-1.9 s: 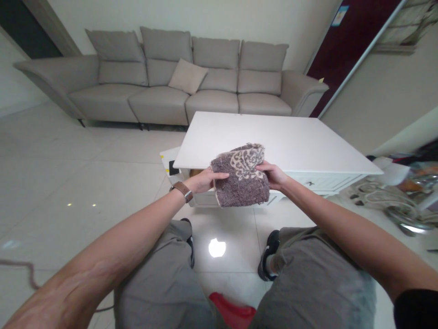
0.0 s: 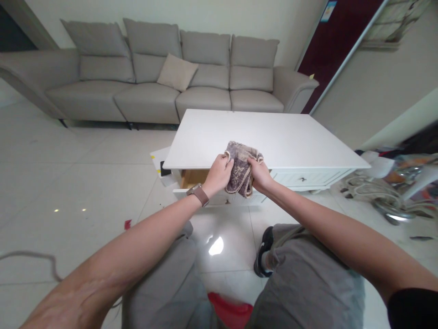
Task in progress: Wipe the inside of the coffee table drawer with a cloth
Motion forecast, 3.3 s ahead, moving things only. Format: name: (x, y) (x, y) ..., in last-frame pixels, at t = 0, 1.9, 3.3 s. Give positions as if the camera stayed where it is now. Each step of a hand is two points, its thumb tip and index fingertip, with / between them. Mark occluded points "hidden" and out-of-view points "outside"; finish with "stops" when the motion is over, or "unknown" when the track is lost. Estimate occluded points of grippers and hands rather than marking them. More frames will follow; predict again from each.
brown patterned cloth: (242, 168) (232, 168) (245, 135)
left hand: (234, 159)/(235, 163) (237, 176)/(236, 158) (210, 161)/(208, 156)
right hand: (245, 157)/(244, 155) (240, 154)/(225, 152) (249, 141)/(252, 136)

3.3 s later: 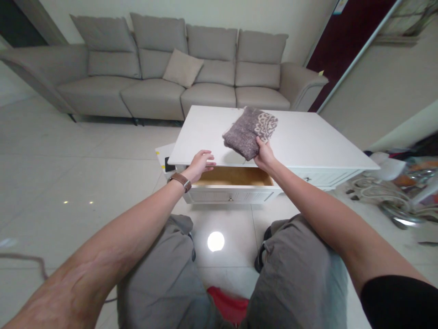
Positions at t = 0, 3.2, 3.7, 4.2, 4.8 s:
brown patterned cloth: (250, 133) (255, 149) stops
white-fronted wooden drawer: (231, 186) (231, 186) (231, 186) (231, 186) (225, 169)
right hand: (254, 139)/(257, 134) (202, 190)/(199, 178) (225, 185)/(223, 174) (239, 185)/(234, 176) (228, 185)/(223, 179)

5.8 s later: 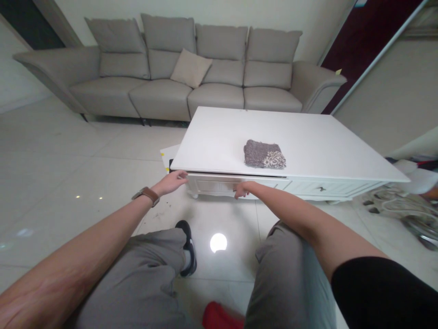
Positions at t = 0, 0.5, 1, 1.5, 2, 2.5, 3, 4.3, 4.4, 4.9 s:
brown patterned cloth: (264, 155) (264, 155) (264, 155) (264, 155) (264, 155) (264, 155) (254, 156) (222, 204) (221, 203) (209, 192)
white-fronted wooden drawer: (234, 186) (237, 190) (234, 195) (232, 199) (231, 207) (236, 204) stops
left hand: (190, 180)/(189, 177) (191, 195)/(194, 188) (189, 197)/(190, 192) (184, 210)/(184, 207) (181, 229)/(180, 222) (191, 201)/(193, 199) (199, 193)/(203, 191) (226, 210)/(226, 197) (225, 214)/(227, 200) (210, 206)/(217, 190)
right hand: (235, 201)/(233, 193) (239, 203)/(233, 200) (272, 202)/(267, 195) unknown

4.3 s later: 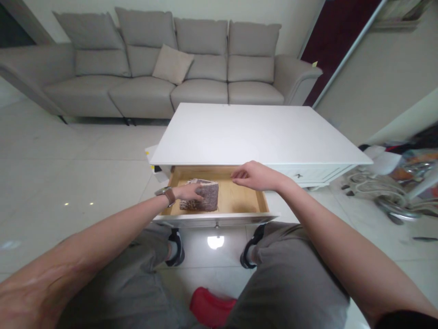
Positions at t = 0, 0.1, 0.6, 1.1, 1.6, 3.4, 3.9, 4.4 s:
brown patterned cloth: (201, 195) (202, 195) (193, 186) (199, 184) (242, 184) (222, 182) (242, 185) (226, 189)
white-fronted wooden drawer: (219, 196) (219, 196) (219, 196) (219, 196) (219, 196) hidden (210, 196) hidden
left hand: (205, 200)/(206, 188) (205, 204)/(208, 192) (194, 199)/(201, 184) (203, 197)/(206, 180) (251, 197)/(249, 180) (232, 188)/(226, 176) (252, 198)/(251, 180) (229, 203)/(233, 185)
right hand: (234, 182)/(230, 182) (235, 186)/(230, 184) (245, 199)/(236, 190) (257, 209)/(245, 199) (258, 208)/(253, 208) unknown

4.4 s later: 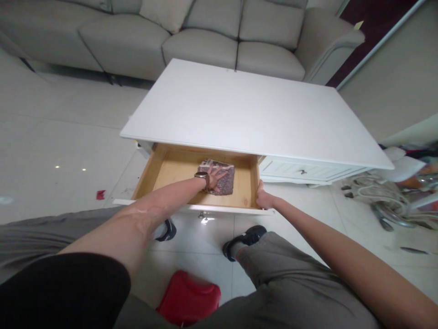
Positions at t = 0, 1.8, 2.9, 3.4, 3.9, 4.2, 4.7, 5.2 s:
brown patterned cloth: (217, 177) (177, 178) (238, 177) (224, 192) (177, 189) (175, 183) (184, 169) (238, 192)
left hand: (219, 193)/(226, 173) (182, 192)/(186, 170) (247, 191)/(247, 172) (224, 207)/(234, 188) (180, 200)/(187, 179) (180, 195)/(185, 174) (190, 181)/(195, 161) (236, 206)/(247, 187)

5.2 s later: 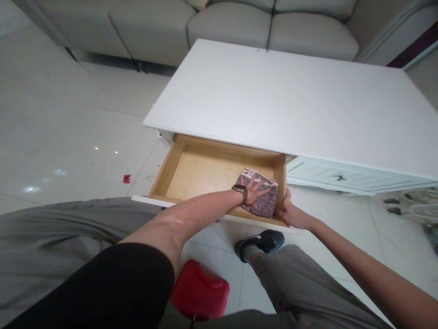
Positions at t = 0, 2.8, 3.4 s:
brown patterned cloth: (257, 193) (234, 181) (204, 166)
left hand: (254, 207)/(268, 188) (233, 193)/(247, 180) (206, 176)/(215, 161)

